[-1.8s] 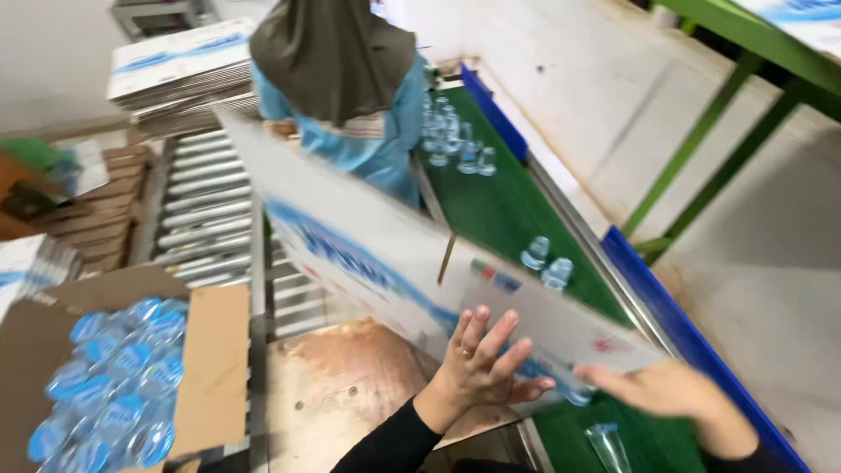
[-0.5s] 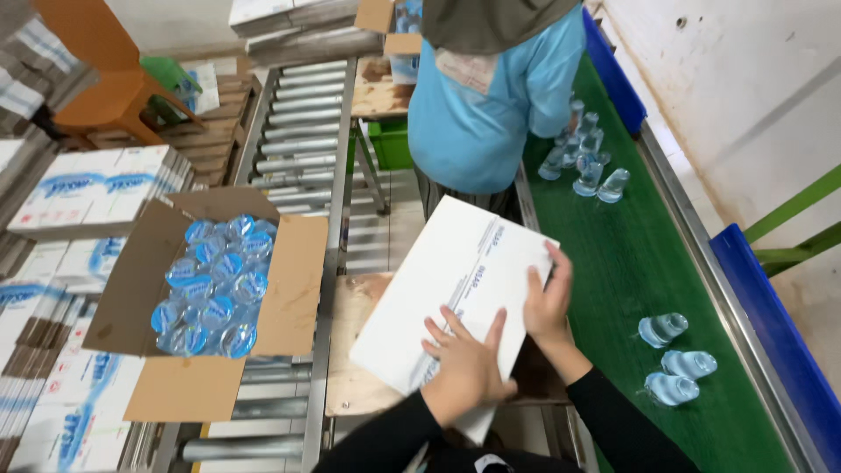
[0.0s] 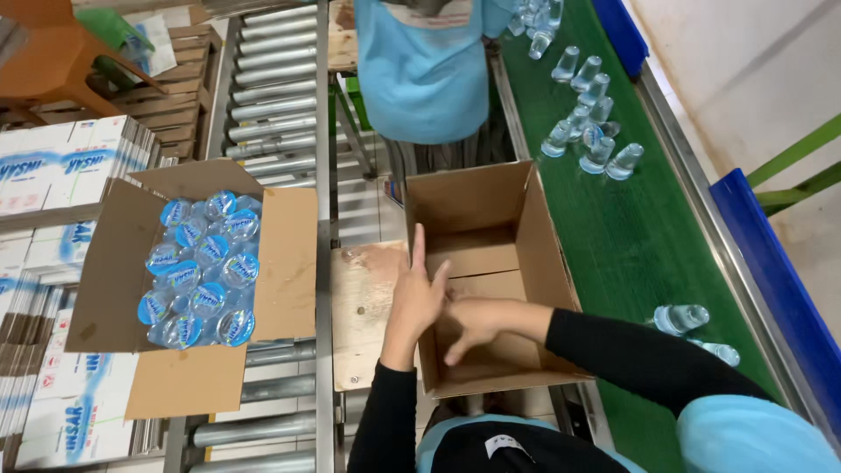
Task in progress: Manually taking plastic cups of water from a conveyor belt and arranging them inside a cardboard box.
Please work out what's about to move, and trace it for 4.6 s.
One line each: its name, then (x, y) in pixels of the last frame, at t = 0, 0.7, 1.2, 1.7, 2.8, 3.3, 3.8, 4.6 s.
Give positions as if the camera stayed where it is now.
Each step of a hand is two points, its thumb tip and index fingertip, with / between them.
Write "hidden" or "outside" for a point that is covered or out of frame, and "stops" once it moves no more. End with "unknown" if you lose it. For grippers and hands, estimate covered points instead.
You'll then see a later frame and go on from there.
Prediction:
white printed cardboard box: (489, 279) (511, 297) (465, 299) (468, 278) (479, 267) stops
bunch of water cups: hidden hidden (637, 221) (637, 221) (742, 379) (611, 289) (453, 237) (444, 234)
bunch of water cups: hidden hidden (734, 424) (734, 424) outside (697, 311) (491, 273) (493, 263)
left hand: (449, 270)/(419, 230) (438, 370)/(437, 363) (411, 335)/(372, 307) (405, 316)/(390, 266) (676, 396)/(676, 376) (568, 323)/(555, 288) (469, 262)/(451, 241) (693, 410)/(697, 386)
right hand: (443, 377)/(441, 329) (571, 291)/(567, 246) (556, 275)/(547, 265) (438, 386)/(428, 375) outside (676, 328)/(712, 285) (485, 291)/(472, 261) (658, 469)/(683, 471)

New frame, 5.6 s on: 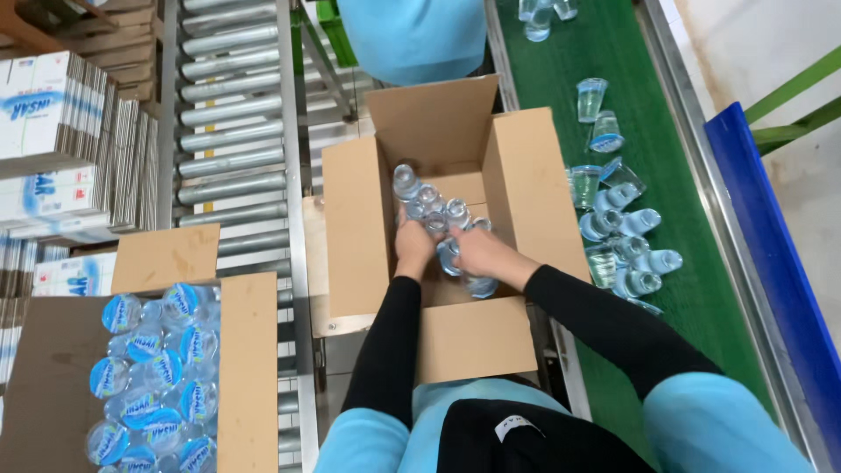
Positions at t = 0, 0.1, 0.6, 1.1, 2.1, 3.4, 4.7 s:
bunch of water cups: (426, 218) (419, 221) (429, 240) (429, 240) (429, 240) (429, 240) hidden
bunch of water cups: hidden hidden (665, 324) (663, 381) (429, 286) (428, 299) hidden
bunch of water cups: hidden hidden (664, 377) (690, 437) (455, 189) (452, 193) hidden
bunch of water cups: hidden hidden hidden hidden hidden outside (484, 221)
bunch of water cups: hidden hidden hidden hidden hidden outside (484, 190)
left hand: (447, 242)/(430, 230) (450, 237)/(430, 218) (655, 360)/(667, 329) (666, 410)/(664, 383) (455, 329)/(444, 286) outside (531, 251)/(526, 227)
right hand: (451, 268)/(450, 241) (457, 272)/(452, 248) (640, 386)/(686, 394) (694, 418)/(734, 417) (451, 200)/(447, 178) outside (614, 349)/(654, 353)

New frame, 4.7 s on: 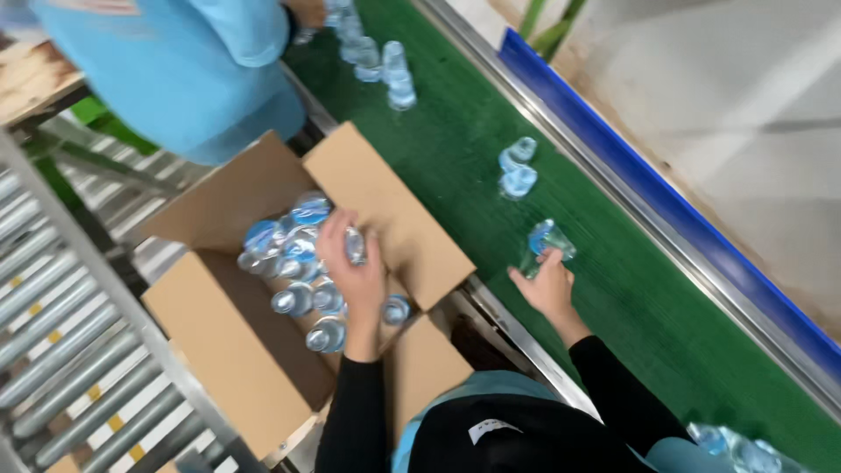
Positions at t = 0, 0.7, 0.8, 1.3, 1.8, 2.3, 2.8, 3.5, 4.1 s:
bunch of water cups: (328, 244) (314, 254) (314, 254) hidden hidden hidden hidden hidden hidden
bunch of water cups: hidden (606, 277) (607, 282) (298, 286) (269, 305) (305, 296) (326, 300) (326, 300) hidden
bunch of water cups: (549, 244) (684, 321) (689, 296) (574, 228) (318, 276) (352, 311) (365, 301) (365, 301) hidden
bunch of water cups: hidden hidden hidden hidden (438, 289) (438, 289) (571, 240) (574, 269) outside
bunch of water cups: hidden hidden hidden hidden hidden (613, 331) (696, 332) (597, 254) (301, 396)
left hand: (381, 249)/(361, 231) (623, 292)/(592, 284) (626, 302)/(587, 286) (367, 297)/(331, 294) (301, 303)/(304, 306) (307, 293)/(309, 281) (557, 279)/(579, 242) (546, 267)/(548, 264) outside
right hand: (509, 274)/(538, 256) (649, 330)/(670, 330) (669, 299)/(666, 301) (574, 226)/(564, 225) (334, 291)/(336, 278) (383, 324)/(352, 288) (676, 347)/(706, 334) (616, 247)/(580, 252) (340, 444)/(305, 383)

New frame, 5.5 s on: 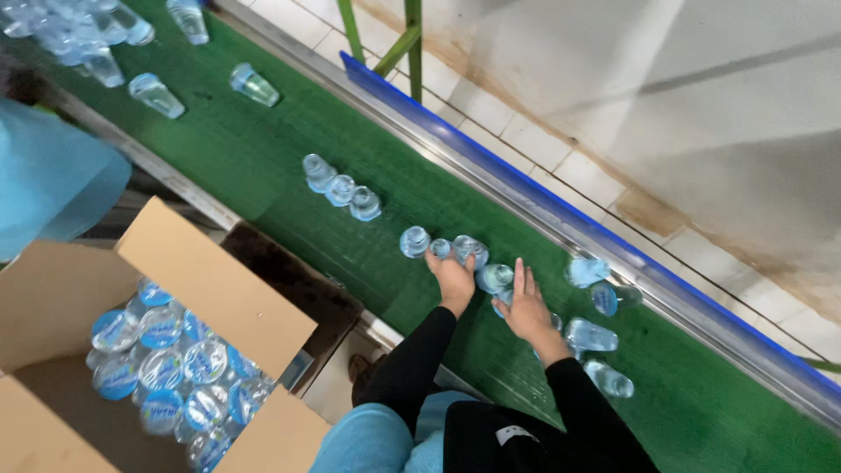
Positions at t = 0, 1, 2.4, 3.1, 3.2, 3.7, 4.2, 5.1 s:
bunch of water cups: (456, 251) (104, 381) (100, 389) (100, 389) (100, 389) hidden hidden hidden
bunch of water cups: (499, 286) (158, 320) (153, 329) (153, 329) (153, 329) hidden hidden hidden
bunch of water cups: hidden hidden (147, 432) (98, 449) (98, 449) hidden hidden hidden
bunch of water cups: hidden hidden (382, 293) (194, 364) (193, 379) hidden hidden hidden
bunch of water cups: hidden hidden (148, 323) (148, 323) (148, 323) (320, 225) (156, 319) outside
bunch of water cups: hidden hidden (352, 235) (408, 230) (435, 239) (468, 247) (391, 184) outside
left hand: (479, 260)/(460, 247) (159, 387)/(101, 377) (219, 416)/(184, 407) (247, 379)/(238, 363) (337, 324)/(333, 303) (339, 271)/(357, 253) (331, 350)/(334, 314) outside
right hand: (497, 310)/(519, 266) (214, 364)/(195, 327) (396, 301)/(385, 274) (416, 234)/(424, 194) (453, 247)/(466, 225) (473, 260)/(471, 238) (407, 180)/(411, 179) (192, 461)/(147, 434)

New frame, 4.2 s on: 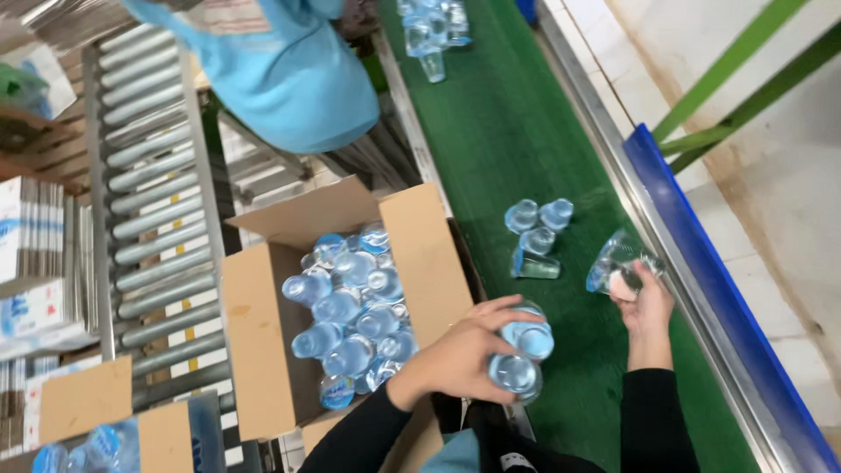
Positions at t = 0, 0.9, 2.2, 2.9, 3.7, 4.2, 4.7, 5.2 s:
bunch of water cups: (522, 352) outside hidden hidden hidden hidden hidden hidden
bunch of water cups: (620, 267) (324, 380) hidden hidden hidden hidden hidden hidden
bunch of water cups: hidden hidden (586, 389) (307, 237) (318, 252) (301, 259) (301, 259) hidden
bunch of water cups: hidden hidden outside (476, 298) (362, 236) (359, 239) (359, 239) hidden
bunch of water cups: hidden hidden hidden hidden hidden (559, 307) (539, 302) (304, 324)
bunch of water cups: hidden hidden hidden hidden (515, 308) (595, 401) (705, 447) (629, 380)
left hand: (521, 404)/(536, 371) outside/(249, 428) (594, 382)/(582, 406) (339, 278)/(305, 254) (351, 301)/(302, 248) (542, 296)/(539, 304) (529, 300)/(542, 298) (353, 354)/(298, 343)
right hand: (632, 269)/(634, 268) (360, 402)/(344, 358) outside (447, 370)/(471, 296) (373, 258)/(386, 241) (570, 402)/(591, 392) (713, 452)/(666, 428) (620, 381)/(630, 370)

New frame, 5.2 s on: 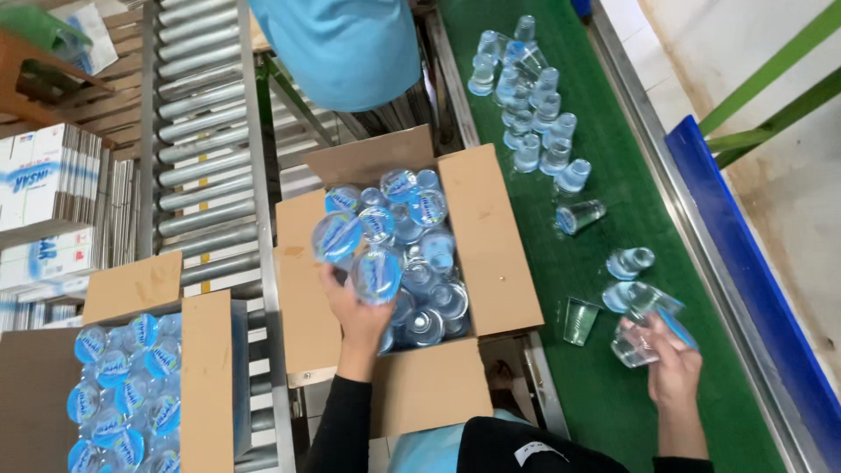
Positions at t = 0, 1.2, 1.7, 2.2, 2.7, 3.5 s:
white printed cardboard box: (401, 269) (401, 269) (401, 269) (401, 269) (401, 269) (375, 275)
cardboard box full of water cups: (125, 388) (125, 388) (125, 388) (125, 388) (125, 388) outside
bunch of water cups: (653, 336) (436, 246) hidden hidden hidden hidden
bunch of water cups: (580, 215) (580, 215) (599, 301) (500, 340) (362, 331) (362, 331)
bunch of water cups: (580, 321) (605, 403) outside (680, 461) (467, 294) (440, 320)
left hand: (401, 287)/(353, 270) (609, 340)/(621, 311) (574, 311)/(595, 307) (527, 424)/(517, 326) (308, 323)/(292, 307) (247, 415)/(234, 430)
right hand: (642, 341)/(652, 332) (574, 407)/(642, 409) outside outside/(683, 461) (461, 366)/(461, 302) (424, 334)/(407, 301)

